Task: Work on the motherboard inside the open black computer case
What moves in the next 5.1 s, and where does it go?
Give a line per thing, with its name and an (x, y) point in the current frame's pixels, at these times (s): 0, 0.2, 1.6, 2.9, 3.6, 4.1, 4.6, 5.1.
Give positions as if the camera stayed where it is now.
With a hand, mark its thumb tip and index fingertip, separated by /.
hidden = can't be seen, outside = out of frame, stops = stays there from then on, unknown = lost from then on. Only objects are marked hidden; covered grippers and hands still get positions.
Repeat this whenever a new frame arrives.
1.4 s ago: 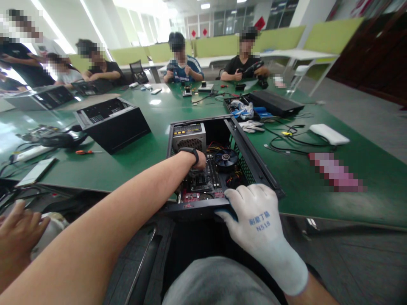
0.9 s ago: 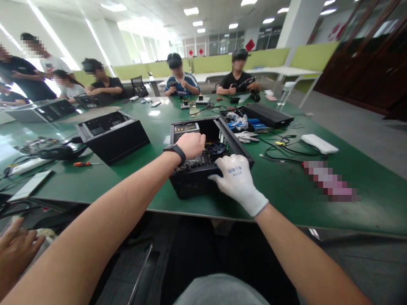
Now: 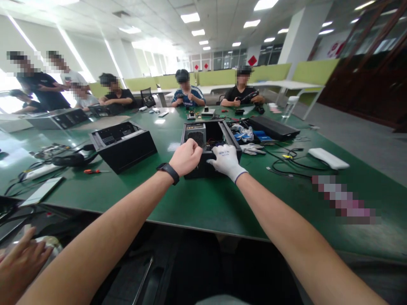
open black computer case with motherboard: (210, 149) (213, 160) (225, 191) stops
left hand: (198, 147)/(198, 151) (206, 156)/(205, 153) (200, 195)/(203, 184) (201, 194)/(204, 183) (200, 194)/(203, 183) (201, 196)/(204, 184) (203, 198)/(203, 185) (199, 196)/(203, 185)
right hand: (208, 160)/(216, 153) (213, 176)/(222, 170) (231, 234)/(237, 222) stops

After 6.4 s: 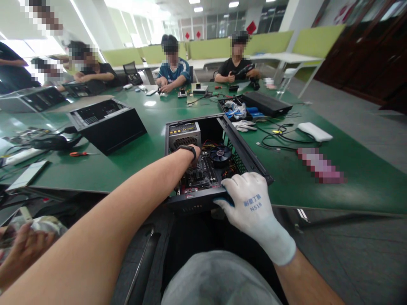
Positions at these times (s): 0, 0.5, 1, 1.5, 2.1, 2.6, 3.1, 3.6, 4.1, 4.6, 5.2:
open black computer case with motherboard: (212, 163) (211, 163) (212, 163) (212, 163) (212, 164) (211, 163) (210, 160) (200, 129) (196, 114) (204, 137) (213, 166)
right hand: (216, 198)/(224, 186) (216, 198)/(224, 186) (216, 198)/(224, 187) (217, 198)/(224, 187) (216, 198)/(224, 187) (216, 198)/(224, 187) (216, 193)/(224, 183) (201, 139)/(209, 131) (196, 124)/(203, 117) (203, 154)/(212, 147) (221, 205)/(225, 193)

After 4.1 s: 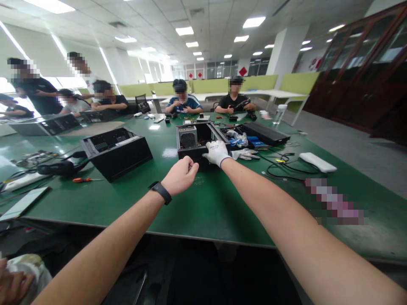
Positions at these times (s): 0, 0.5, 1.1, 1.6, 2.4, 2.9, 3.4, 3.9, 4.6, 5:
open black computer case with motherboard: (203, 145) (212, 169) (224, 204) stops
left hand: (198, 164)/(193, 170) (200, 164)/(199, 162) (209, 194)/(209, 186) (199, 203)/(203, 194) (199, 206)/(203, 195) (200, 206)/(203, 195) (200, 205)/(202, 194) (201, 206)/(202, 194) (206, 208)/(203, 197) (216, 189)/(209, 185)
right hand: (203, 154)/(209, 148) (212, 187)/(220, 179) (236, 253)/(239, 237) stops

